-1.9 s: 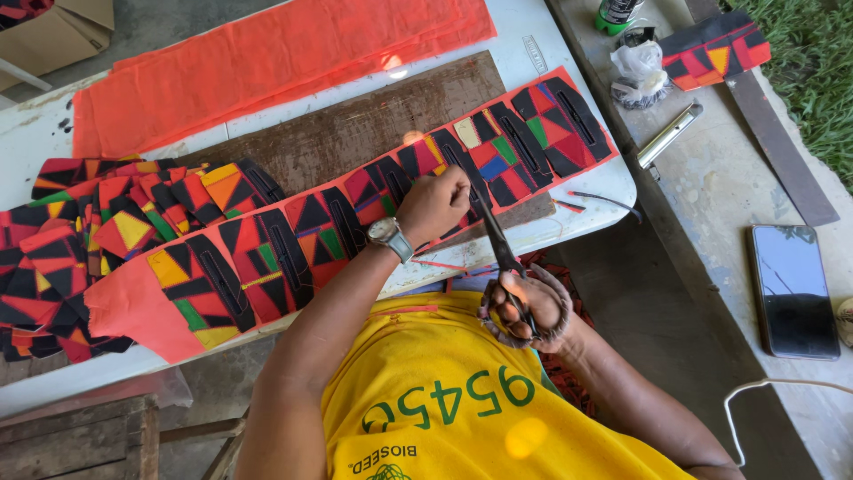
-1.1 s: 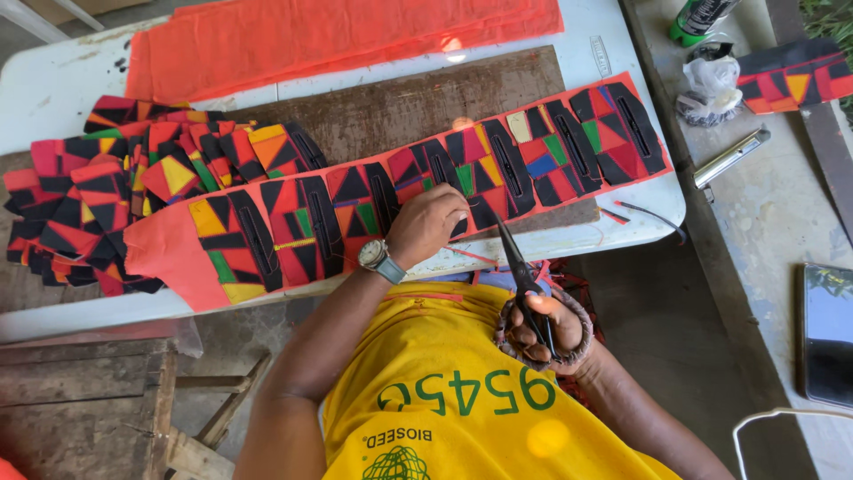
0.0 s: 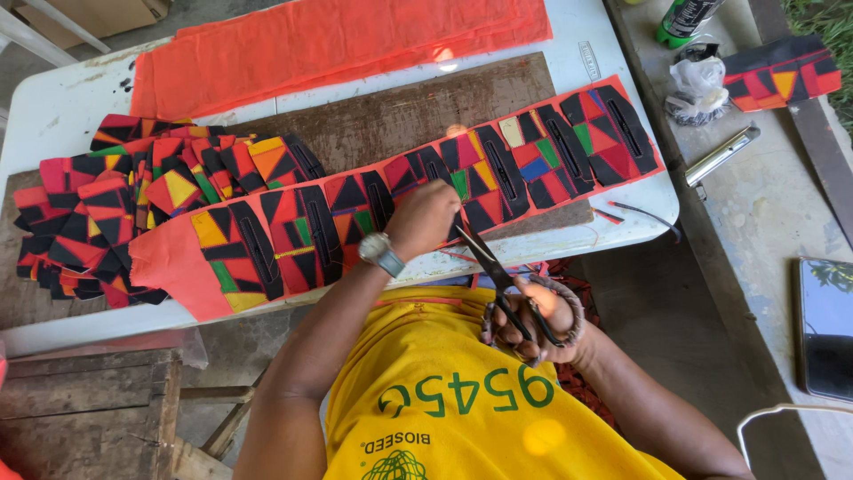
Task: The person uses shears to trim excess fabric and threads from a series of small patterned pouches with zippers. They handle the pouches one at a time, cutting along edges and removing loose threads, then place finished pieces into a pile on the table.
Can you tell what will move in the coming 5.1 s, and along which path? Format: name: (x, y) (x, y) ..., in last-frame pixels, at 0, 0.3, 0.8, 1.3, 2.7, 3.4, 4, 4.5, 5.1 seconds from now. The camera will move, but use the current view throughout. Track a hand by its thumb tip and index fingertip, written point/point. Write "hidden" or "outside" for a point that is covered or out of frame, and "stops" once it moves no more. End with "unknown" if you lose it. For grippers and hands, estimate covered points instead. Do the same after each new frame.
black shears with wrapped handles: (504, 280) (490, 264) (527, 286) (565, 287) (563, 266) (540, 255) (535, 271) (514, 270) (512, 272)
long strip of patterned zipper panels: (413, 189) (413, 189) (413, 189) (404, 191) (473, 166) (461, 176) stops
left hand: (456, 204)/(452, 207) (449, 198)/(444, 199) (444, 162)/(444, 162) (507, 150)/(482, 122) (450, 167)/(443, 129) (487, 193)/(480, 190) (480, 195)/(478, 191) (471, 204)/(479, 183) (472, 193)/(470, 191)
right hand: (524, 274)/(505, 322) (506, 257)/(485, 298) (533, 298)/(521, 322) (571, 305)/(548, 314) (561, 293)/(541, 302) (542, 267)/(531, 286) (541, 276)/(526, 301) (533, 278)/(513, 308) (522, 272)/(509, 304)

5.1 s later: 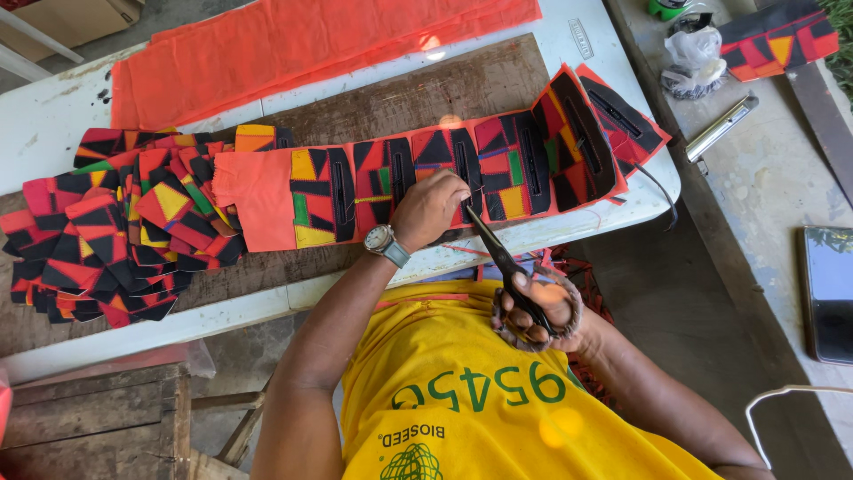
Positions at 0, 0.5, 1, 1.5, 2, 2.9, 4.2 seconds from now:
black shears with wrapped handles: (512, 271) (510, 267) (511, 274) (494, 267) (461, 263) (466, 272) (464, 262)
left hand: (466, 193)/(463, 192) (471, 193)/(467, 193) (449, 212)/(446, 219) (407, 221)/(406, 216) (396, 210)/(395, 210) (399, 198)/(402, 198) (342, 245)/(343, 251)
right hand: (522, 270)/(511, 304) (531, 263)/(507, 305) (528, 269)/(514, 309) (519, 252)/(496, 306) (482, 243)/(471, 300) (481, 252)/(468, 304) (488, 242)/(468, 300)

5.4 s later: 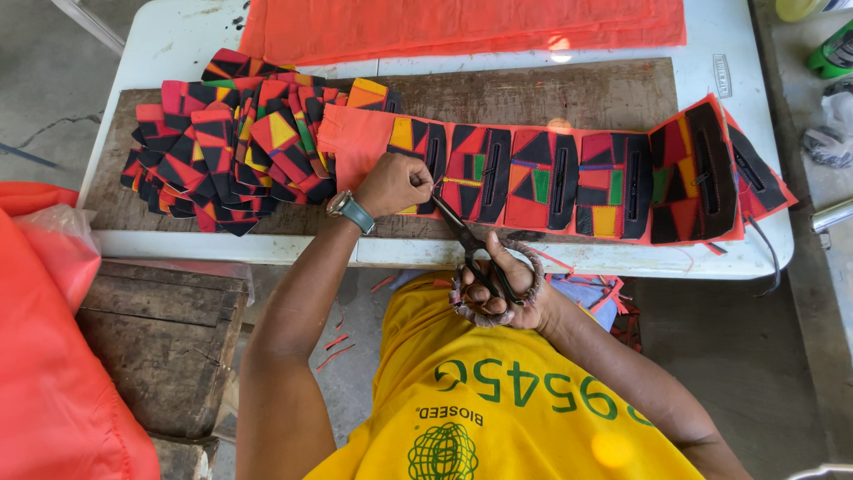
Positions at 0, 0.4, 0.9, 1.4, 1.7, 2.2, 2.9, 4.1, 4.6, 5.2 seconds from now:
black shears with wrapped handles: (473, 245) (470, 255) (482, 250) (470, 238) (475, 270) (552, 281) (564, 298) (605, 241) (588, 252) (495, 222)
long strip of patterned zipper panels: (546, 180) (546, 180) (546, 180) (546, 180) (533, 194) (528, 197) (557, 193) (642, 188) (623, 168) (601, 170)
left hand: (429, 188)/(426, 188) (428, 178)/(426, 177) (433, 182)/(427, 184) (430, 181)/(428, 185) (419, 196)/(417, 216) (365, 270)/(365, 260) (413, 190)/(406, 179) (562, 130)/(570, 162) (533, 131)/(533, 112) (450, 111)/(431, 58)
right hand: (494, 230)/(472, 282) (487, 238)/(470, 286) (504, 235)/(479, 285) (490, 224)/(467, 270) (496, 261)/(486, 302) (557, 310)/(547, 315) (562, 327)/(541, 331) (593, 273)/(561, 256) (580, 277)/(544, 267) (483, 248)/(460, 236)

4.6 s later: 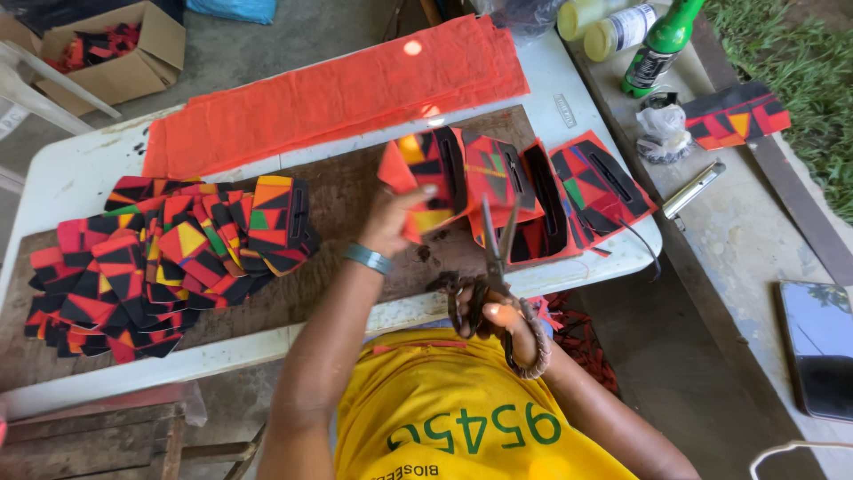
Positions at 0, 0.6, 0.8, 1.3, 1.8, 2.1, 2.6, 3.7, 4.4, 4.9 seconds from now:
black shears with wrapped handles: (496, 280) (409, 272) (402, 284) (384, 278) (358, 285) (348, 292) (337, 299) (405, 300) (409, 300) (344, 316)
long strip of patterned zipper panels: (513, 200) (479, 210) (467, 209) (447, 208) (437, 212) (428, 215) (419, 225) (453, 226) (471, 214) (455, 207)
patterned pouch panel with wide orange flap: hidden (341, 180) (322, 188) (245, 215) (181, 271) (131, 305) (109, 347) (283, 161) (333, 166) (333, 166)
patterned pouch panel with thin yellow stripe: hidden hidden hidden hidden hidden hidden hidden hidden (305, 243) (290, 190)
left hand: (429, 185)/(426, 169) (340, 186)/(314, 146) (327, 198)/(302, 168) (296, 212)/(269, 189) (275, 250)/(244, 222) (255, 267)/(227, 237) (246, 293)/(217, 260) (313, 146)/(286, 126) (298, 246)/(276, 231) (278, 201)/(273, 183)
right hand: (491, 304)/(464, 302) (402, 298)/(382, 291) (392, 320)/(375, 306) (389, 304)/(375, 320) (359, 296)/(349, 324) (351, 307)/(343, 338) (342, 310)/(323, 331) (407, 316)/(409, 338) (413, 327)/(400, 345) (349, 347)/(324, 360)

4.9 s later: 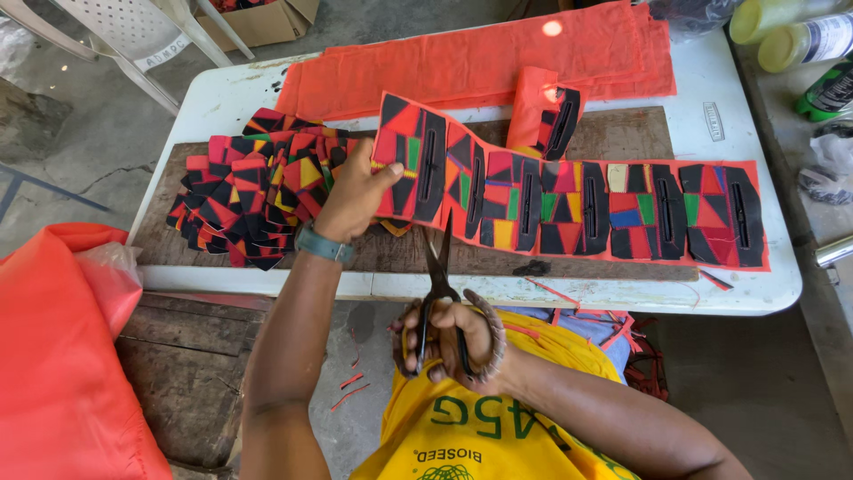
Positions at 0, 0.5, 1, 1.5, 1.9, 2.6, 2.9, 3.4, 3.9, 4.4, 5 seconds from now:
black shears with wrapped handles: (441, 287) (443, 281) (453, 272) (457, 274) (457, 270) (442, 249) (469, 290) (519, 283) (478, 313) (481, 283) (476, 285)
long strip of patterned zipper panels: (566, 207) (549, 219) (550, 220) (551, 227) (566, 225) (554, 224) (544, 232) (543, 226) (536, 210) (524, 209) (525, 213)
patterned pouch panel with thin yellow stripe: (411, 160) (400, 192) (403, 207) (406, 228) (397, 240) (344, 232) (488, 79) (545, 129) stops
patterned pouch panel with thin blue stripe: hidden hidden hidden hidden hidden hidden hidden (416, 242) (426, 185) (431, 200) (416, 211)
left hand: (398, 168)/(396, 150) (392, 202)/(383, 187) (397, 219)/(387, 197) (396, 243)/(389, 215) (389, 253)/(383, 226) (342, 251)/(328, 206) (455, 102)/(436, 77) (413, 256)/(395, 239) (421, 187)/(424, 163) (424, 201)/(423, 173) (414, 216)/(409, 183)
right hand: (441, 317)/(413, 323) (439, 319)/(417, 315) (449, 299)/(434, 311) (458, 293)/(438, 305) (453, 285)/(430, 297) (437, 271)/(436, 290) (474, 319)/(469, 333) (506, 299)/(507, 316) (482, 347)/(456, 355) (478, 313)/(458, 317) (480, 313)/(464, 327)

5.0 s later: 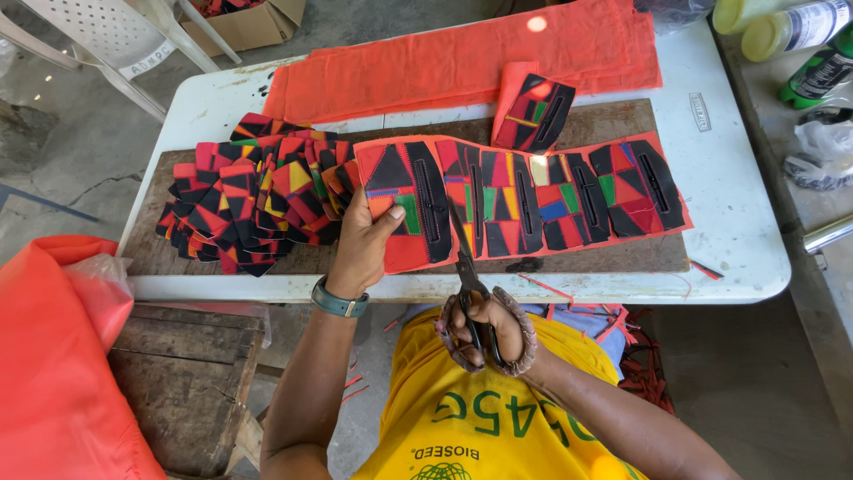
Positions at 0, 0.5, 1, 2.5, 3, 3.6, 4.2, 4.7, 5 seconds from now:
black shears with wrapped handles: (469, 277) (464, 271) (457, 265) (573, 325) (519, 285) (499, 249) (482, 250) (468, 256) (459, 278)
long strip of patterned zipper panels: (516, 203) (507, 214) (498, 205) hidden (577, 204) (560, 210) (572, 194) (566, 193) (545, 194)
patterned pouch panel with thin blue stripe: (407, 204) (405, 222) (394, 226) hidden (447, 196) (449, 214) (429, 221) (401, 232) (489, 91)
left hand: (404, 209)/(398, 175) (402, 231)/(394, 193) (393, 234)/(386, 196) unknown
right hand: (474, 306)/(458, 320) (465, 299)/(440, 306) (462, 288)/(447, 308) (569, 399)/(552, 367) (519, 313)/(499, 325) (495, 269)/(481, 286) (477, 272)/(471, 279) (456, 265)/(456, 278) (459, 306)/(463, 323)

